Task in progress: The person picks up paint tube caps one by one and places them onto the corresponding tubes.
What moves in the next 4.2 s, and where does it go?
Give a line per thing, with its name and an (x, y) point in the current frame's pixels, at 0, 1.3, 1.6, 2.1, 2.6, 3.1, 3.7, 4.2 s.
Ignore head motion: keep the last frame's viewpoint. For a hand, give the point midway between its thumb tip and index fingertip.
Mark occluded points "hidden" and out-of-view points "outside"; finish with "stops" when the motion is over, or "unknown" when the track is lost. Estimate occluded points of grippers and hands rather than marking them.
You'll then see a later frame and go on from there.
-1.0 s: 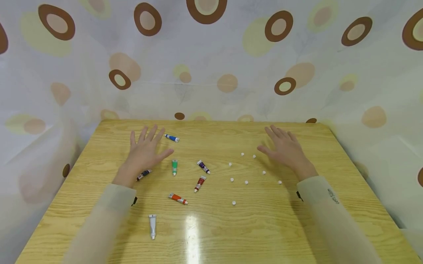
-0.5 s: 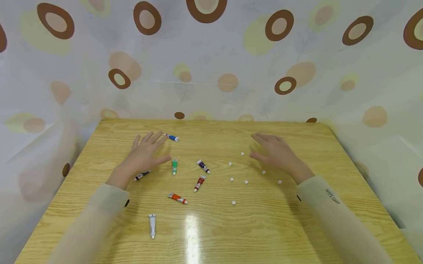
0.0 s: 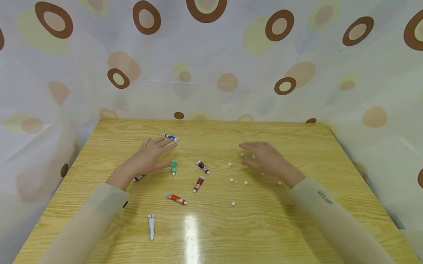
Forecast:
green paint tube: (174, 167) (174, 172) (175, 173) (178, 169) (184, 160) (186, 152) (189, 146) (194, 144)
small white cap: (229, 164) (229, 165) (229, 166) (230, 162) (233, 154) (236, 148) (236, 146) (237, 142)
left hand: (181, 153) (181, 172) (181, 173) (184, 169) (188, 162) (192, 154) (196, 148) (200, 146)
right hand: (245, 154) (233, 167) (232, 167) (233, 163) (235, 156) (237, 149) (238, 146) (240, 143)

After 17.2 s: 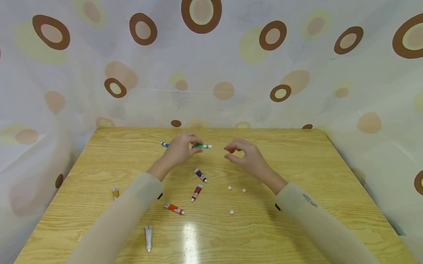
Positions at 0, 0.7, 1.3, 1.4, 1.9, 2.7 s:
right hand: (229, 153) (233, 169) (233, 181) (233, 182) (233, 187) (233, 189)

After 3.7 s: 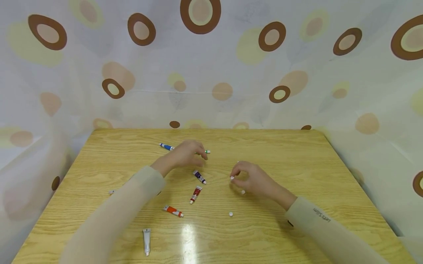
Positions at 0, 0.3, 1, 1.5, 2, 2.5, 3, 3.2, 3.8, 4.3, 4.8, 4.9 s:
purple paint tube: (200, 177) (200, 177) (202, 178) (201, 173) (203, 164) (204, 155) (205, 154) (208, 155) (211, 157) stops
small white cap: (232, 178) (235, 173) (234, 173) (233, 170) (233, 163) (233, 158) (229, 155) (225, 155) (221, 157) stops
left hand: (211, 162) (209, 170) (206, 177) (206, 174) (208, 166) (209, 158) (210, 156) (213, 157) (216, 159) stops
right hand: (235, 179) (238, 175) (237, 174) (235, 170) (236, 162) (236, 159) (232, 156) (229, 156) (225, 158) stops

